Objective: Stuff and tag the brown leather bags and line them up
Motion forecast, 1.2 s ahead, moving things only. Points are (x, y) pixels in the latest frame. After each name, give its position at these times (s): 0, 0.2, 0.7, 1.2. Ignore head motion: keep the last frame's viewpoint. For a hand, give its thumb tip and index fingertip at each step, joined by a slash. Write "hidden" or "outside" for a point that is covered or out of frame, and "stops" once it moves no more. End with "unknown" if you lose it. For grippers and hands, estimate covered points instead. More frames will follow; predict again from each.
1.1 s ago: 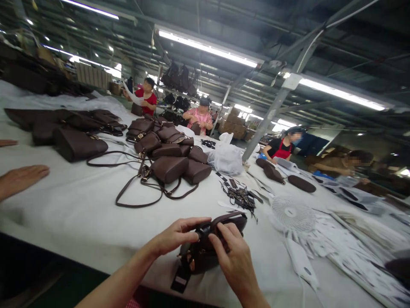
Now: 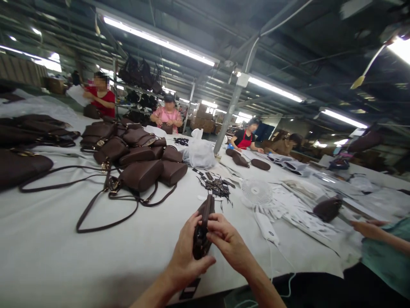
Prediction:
brown leather bag with black tag: (203, 229) (203, 227) (205, 234) (198, 246)
left hand: (207, 251)/(200, 218) (201, 245)/(201, 217) (204, 242)/(200, 221) (195, 242)/(204, 219)
right hand: (207, 235)/(198, 228) (209, 229)/(202, 223) (207, 216)/(212, 224) (199, 220)/(207, 230)

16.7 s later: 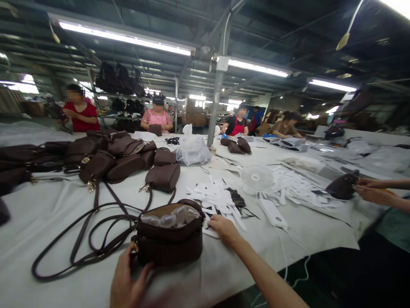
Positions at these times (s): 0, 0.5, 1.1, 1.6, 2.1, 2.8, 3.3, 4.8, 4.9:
brown leather bag with long strap: (170, 234) (169, 234) (169, 239) (169, 239) (167, 251) (173, 246) (172, 247) (168, 246) (168, 246)
black hang tag with cord: hidden (214, 209) (240, 268) outside (168, 292) (158, 254) (153, 251) (144, 247) (144, 247)
left hand: (148, 260)/(133, 244) (146, 261)/(129, 241) (154, 279)/(160, 260) (158, 290)/(171, 272) (125, 240)/(137, 249) (129, 237)/(135, 229) (127, 233)/(130, 238) (120, 227)/(122, 229) (119, 229)/(121, 231)
right hand: (213, 225)/(209, 228) (220, 190)/(218, 193) (219, 208)/(224, 211) outside/(162, 307) (127, 247)/(132, 255) (134, 222)/(143, 225) (134, 224)/(135, 225) (130, 221)/(126, 230) (130, 220)/(127, 229)

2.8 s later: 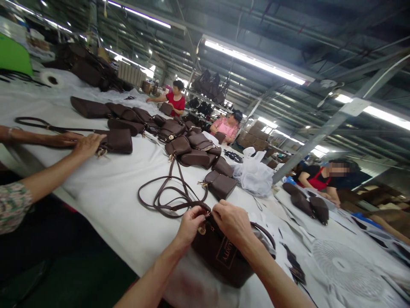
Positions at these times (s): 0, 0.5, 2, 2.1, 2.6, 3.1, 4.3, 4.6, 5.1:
brown leather bag with long strap: (227, 252) (227, 252) (225, 249) (225, 249) (225, 241) (228, 250) (228, 245) (229, 246) (229, 243)
black hang tag with cord: (226, 252) (221, 244) (216, 235) (216, 235) (209, 235) hidden hidden (215, 192) (198, 205)
left hand: (206, 217)/(210, 214) (205, 213)/(205, 218) (204, 205)/(204, 207) (202, 206)/(203, 209) (203, 206)/(199, 206) (199, 206)/(196, 202) (199, 207)/(201, 202) (194, 202)/(195, 199) (193, 206)/(195, 203)
right hand: (213, 209)/(216, 215) (212, 210)/(210, 211) (210, 206)/(205, 210) (210, 205)/(205, 209) (211, 208)/(210, 209) (219, 230)/(214, 229) (212, 209)/(209, 210) (215, 199)/(218, 207) (207, 208)/(203, 207)

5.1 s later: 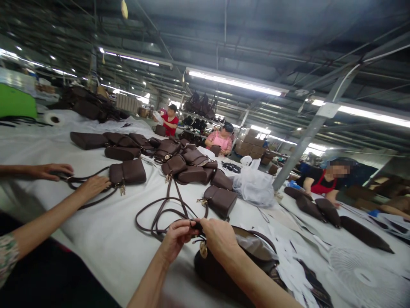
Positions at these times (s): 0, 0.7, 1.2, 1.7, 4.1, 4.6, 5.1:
brown leather bag with long strap: (236, 267) (223, 246) (229, 245) (232, 247) (234, 245) (231, 263) (247, 279)
black hang tag with cord: (197, 227) (197, 247) (200, 250) (206, 260) (213, 297) stops
left hand: (191, 229)/(193, 224) (181, 252)/(181, 254) (187, 248)/(183, 242) (195, 249)/(190, 256) (201, 236)/(202, 247) (206, 223)/(211, 226) (243, 189)/(246, 190)
right hand: (206, 228)/(202, 228) (232, 248)/(224, 232) (233, 246)/(225, 239) (232, 246)/(226, 237) unknown

